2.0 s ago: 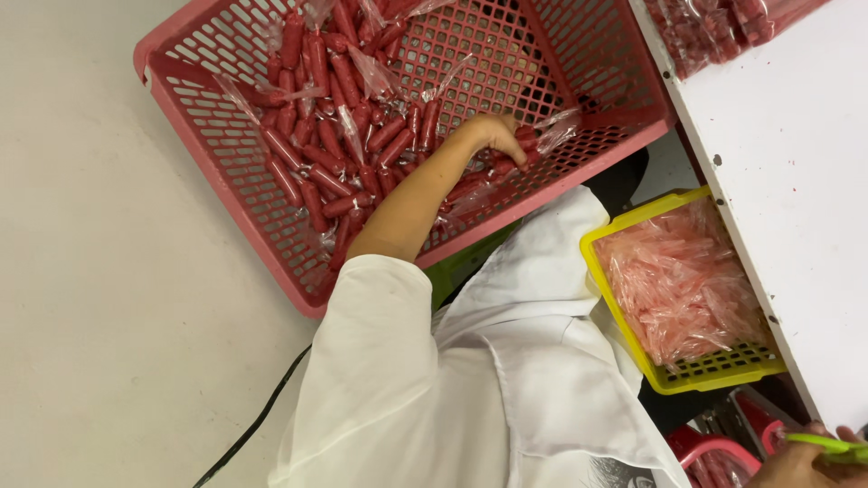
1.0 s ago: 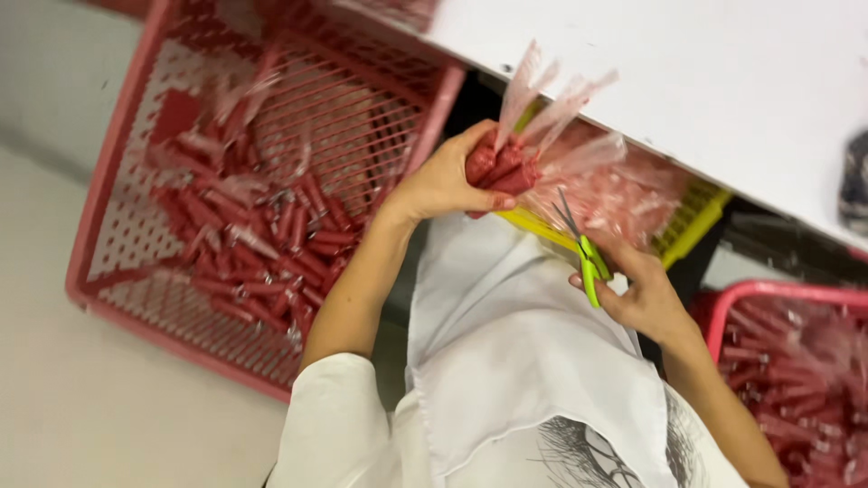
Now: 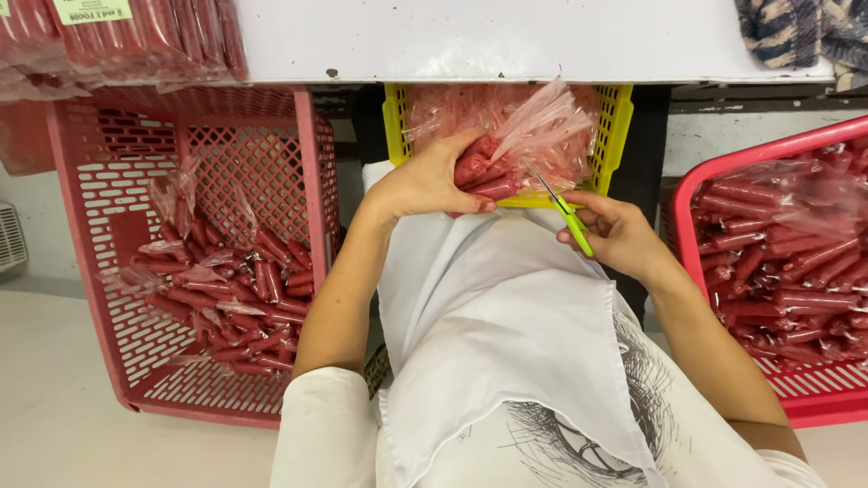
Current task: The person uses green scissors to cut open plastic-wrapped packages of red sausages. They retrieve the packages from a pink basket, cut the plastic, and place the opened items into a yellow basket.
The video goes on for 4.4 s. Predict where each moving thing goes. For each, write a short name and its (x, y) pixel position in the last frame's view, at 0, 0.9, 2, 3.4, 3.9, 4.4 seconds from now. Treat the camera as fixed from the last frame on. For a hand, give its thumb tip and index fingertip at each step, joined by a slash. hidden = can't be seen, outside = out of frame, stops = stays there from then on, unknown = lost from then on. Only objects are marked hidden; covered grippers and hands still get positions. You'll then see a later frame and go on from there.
green-handled scissors: (564, 211) (556, 209) (691, 194) hidden hidden outside
bunch of wrapped red sausages: (484, 171) (503, 179) (652, 178) hidden hidden hidden
left hand: (490, 211)/(497, 153) (507, 220)/(518, 161) (687, 201)/(653, 133) (287, 300)/(267, 295) (284, 298)/(264, 293) (283, 259)/(274, 259)
right hand: (564, 239)/(560, 197) (557, 237)/(554, 194) (669, 199)/(690, 164) unknown

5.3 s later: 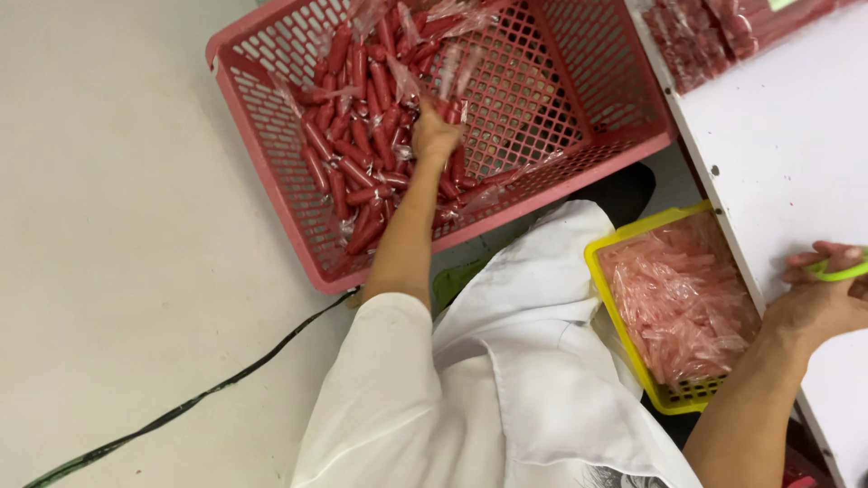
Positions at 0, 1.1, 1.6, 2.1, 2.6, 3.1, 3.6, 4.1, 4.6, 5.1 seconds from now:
green-handled scissors: (844, 270) (657, 387) (634, 376) (646, 370) (655, 392) (646, 393) (651, 387) (641, 385) (637, 378) (669, 353)
bunch of wrapped red sausages: (442, 115) (669, 339) (660, 324) (682, 336) (661, 337) (676, 352) (660, 351) (663, 348) (693, 261) (700, 277)
left hand: (464, 128)/(436, 103) (644, 357)/(682, 332) (639, 343)/(672, 317) (664, 372)/(693, 348) (644, 350)/(677, 340) (650, 375)/(680, 366) (636, 371)/(665, 363) (645, 368)/(673, 365) (721, 253)/(710, 249) (725, 261)/(719, 264)
right hand: (859, 244)/(826, 251) (635, 400)/(667, 381) (617, 393)/(642, 370) (625, 384)/(658, 360) (643, 413)/(664, 384) (637, 412)/(654, 384) (637, 403)/(658, 375) (624, 403)/(647, 376) (616, 395)/(650, 367) (642, 360)/(682, 344)

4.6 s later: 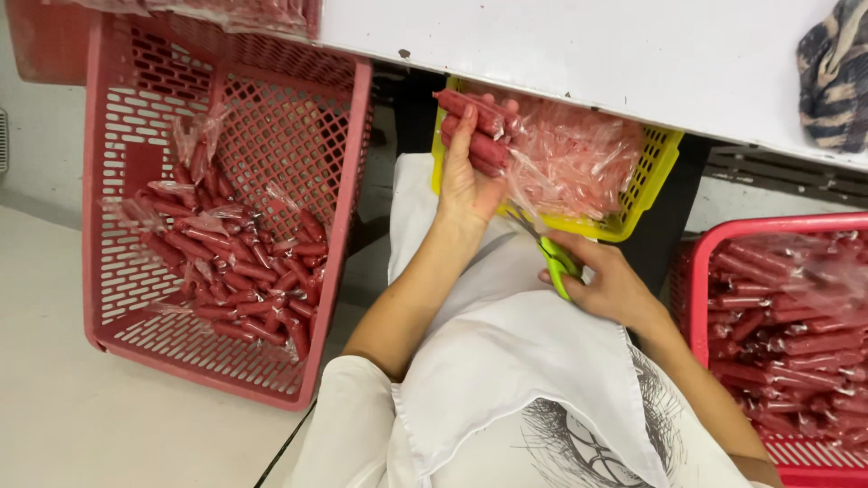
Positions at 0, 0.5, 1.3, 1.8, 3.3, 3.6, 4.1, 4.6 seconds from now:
green-handled scissors: (547, 251) (548, 207) (543, 212) (549, 201) (544, 203) (546, 208) stops
bunch of wrapped red sausages: (475, 131) (500, 132) (497, 130) (499, 133) (499, 128) (498, 129) (498, 129) (502, 135)
left hand: (476, 108)/(480, 106) (494, 106)/(507, 104) (480, 104)/(502, 104) (488, 111)/(504, 109) (495, 103)/(498, 107) (488, 100)/(498, 100) (492, 102)/(496, 102) (495, 108)/(502, 111)
right hand: (547, 279)/(545, 233) (537, 233)/(550, 190) (531, 239)/(545, 201) (542, 229)/(544, 200) (552, 229)/(551, 194) (552, 232)/(548, 204) (556, 235)/(551, 202) (550, 230)/(554, 198)

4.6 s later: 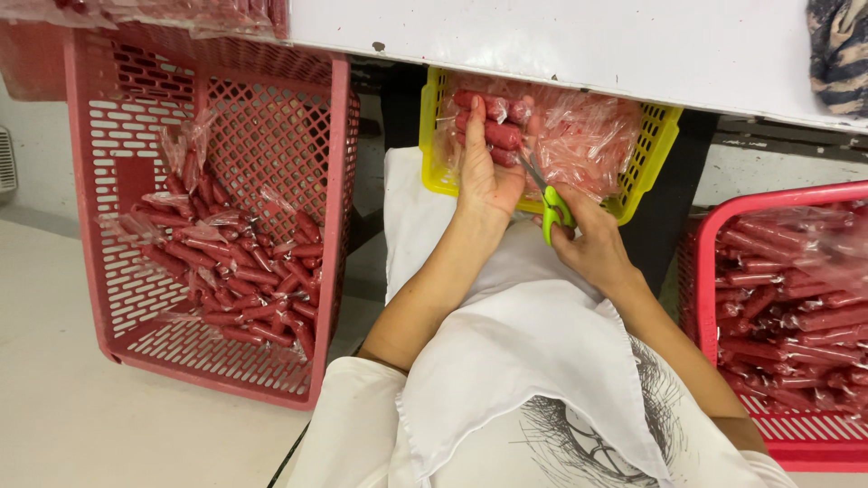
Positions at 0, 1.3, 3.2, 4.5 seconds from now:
green-handled scissors: (548, 197) (835, 258) outside hidden
bunch of wrapped red sausages: (492, 125) (842, 247) hidden hidden
bunch of wrapped red sausages: hidden hidden (298, 227) (291, 201)
left hand: (483, 98)/(491, 99) (860, 291)/(858, 206) (305, 248)/(311, 234) (303, 214)/(295, 203)
right hand: (550, 220)/(552, 187) (847, 271)/(830, 218) outside outside

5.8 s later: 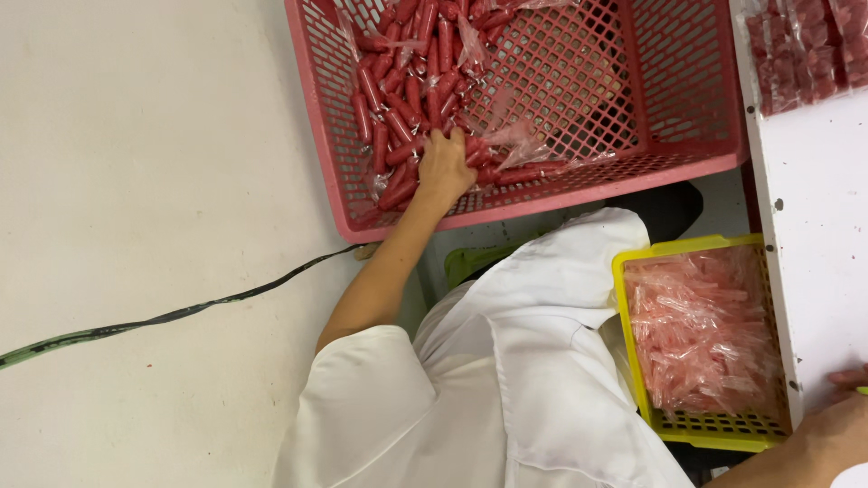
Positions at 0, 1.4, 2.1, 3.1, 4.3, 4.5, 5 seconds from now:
green-handled scissors: (863, 390) (642, 404) (622, 389) (632, 381) (646, 381) stops
bunch of wrapped red sausages: (468, 149) (676, 361) (665, 344) (680, 353) (711, 333) (708, 339) (695, 330)
left hand: (469, 172)/(457, 140) (655, 372)/(713, 353) (640, 350)/(702, 333) (648, 354)/(730, 351) (746, 342)/(723, 325) (741, 349)/(722, 332) (726, 336)/(707, 320)
right hand: (855, 388)/(860, 371) (614, 409)/(655, 398) (597, 398)/(631, 386) (609, 387)/(642, 377) (618, 384)/(658, 383) (616, 382)/(653, 374) (619, 387)/(652, 378)

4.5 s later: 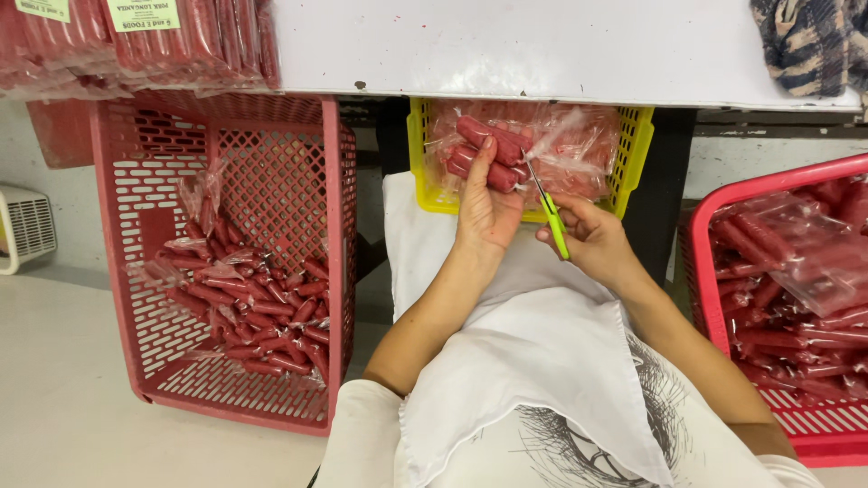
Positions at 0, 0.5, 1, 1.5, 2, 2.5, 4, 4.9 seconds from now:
green-handled scissors: (548, 206) (557, 203) (555, 199) (545, 227) (579, 226) outside hidden (461, 34)
bunch of wrapped red sausages: (490, 155) (489, 155) (496, 158) (485, 156) (486, 155) outside hidden hidden
left hand: (500, 132)/(493, 133) (493, 135)/(490, 134) (501, 141)/(500, 136) (485, 135)/(494, 139) (506, 144)/(482, 144) (760, 175)/(773, 128) (332, 256)/(338, 244) (227, 286)/(188, 302)
right hand: (538, 238)/(545, 194) (548, 233)/(553, 193) (544, 228)/(551, 191) (537, 255)/(545, 213) (554, 247)/(572, 201) outside (606, 53)/(604, 55) (436, 40)/(447, 10)

